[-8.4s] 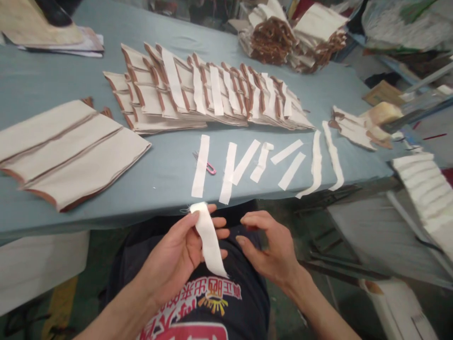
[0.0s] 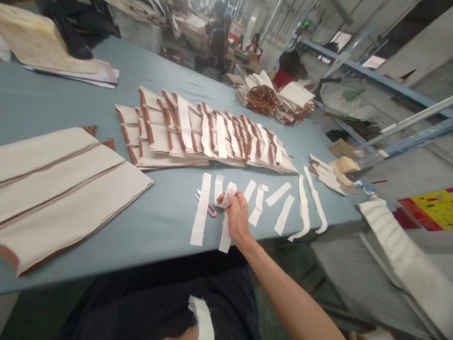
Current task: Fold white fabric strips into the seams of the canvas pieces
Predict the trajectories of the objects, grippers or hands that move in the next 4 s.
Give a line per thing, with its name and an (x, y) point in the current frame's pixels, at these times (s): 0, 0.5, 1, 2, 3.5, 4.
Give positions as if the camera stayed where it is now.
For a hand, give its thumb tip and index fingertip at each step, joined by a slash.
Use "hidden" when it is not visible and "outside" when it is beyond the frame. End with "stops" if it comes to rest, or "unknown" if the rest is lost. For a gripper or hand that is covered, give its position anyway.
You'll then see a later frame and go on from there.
bundle of white fabric strips: hidden hidden outside (214, 303) (198, 298) (198, 298)
white fabric strip: (225, 196) (218, 213) stops
right hand: (228, 192)/(224, 198) (250, 194)/(220, 202) (276, 198)/(254, 201) (227, 334)/(219, 339) (204, 326)/(205, 336) (208, 322)/(207, 333)

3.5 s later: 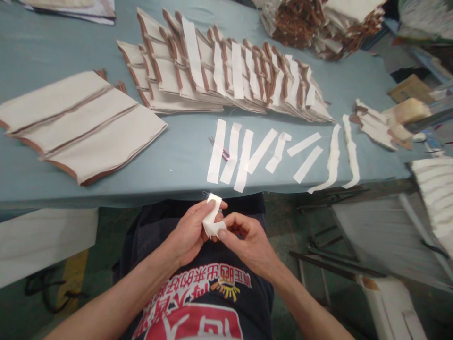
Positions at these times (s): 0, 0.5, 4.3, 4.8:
white fabric strip: (218, 228) (216, 234) (199, 88) (189, 131)
right hand: (217, 232)/(218, 238) (221, 234)/(220, 240) (194, 41)/(196, 74) (168, 147)/(172, 151)

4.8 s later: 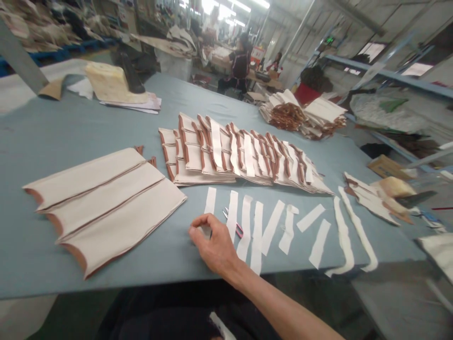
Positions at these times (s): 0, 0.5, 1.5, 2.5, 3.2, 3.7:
bundle of white fabric strips: hidden hidden outside outside (245, 324) (248, 325)
white fabric strip: (210, 206) (210, 225) stops
right hand: (192, 228)/(193, 229) (273, 214)/(257, 220) outside outside (251, 339)/outside outside/(270, 339)

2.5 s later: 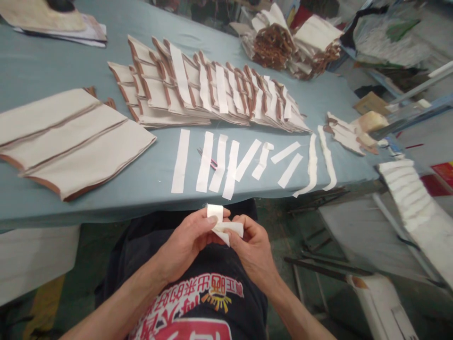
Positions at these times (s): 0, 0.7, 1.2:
white fabric strip: (231, 228) (220, 228) hidden
left hand: (221, 216)/(229, 216) (215, 217)/(220, 212) (216, 215)/(222, 208)
right hand: (221, 231)/(236, 241) (216, 227)/(224, 235) (223, 231)/(227, 223)

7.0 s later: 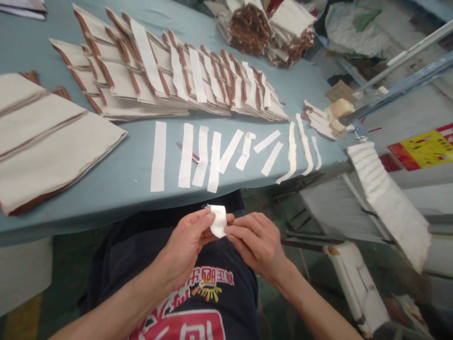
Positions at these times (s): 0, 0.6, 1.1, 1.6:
bundle of white fabric strips: (218, 220) (218, 221) (221, 219) (222, 234)
white fabric strip: hidden (223, 228) (231, 219) (237, 212)
left hand: (225, 212)/(228, 216) (225, 210)/(227, 218) (228, 214)/(230, 220) (222, 232)/(228, 239)
right hand: (229, 232)/(226, 236) (229, 227)/(230, 239) (238, 215)/(237, 224) (251, 196)/(243, 204)

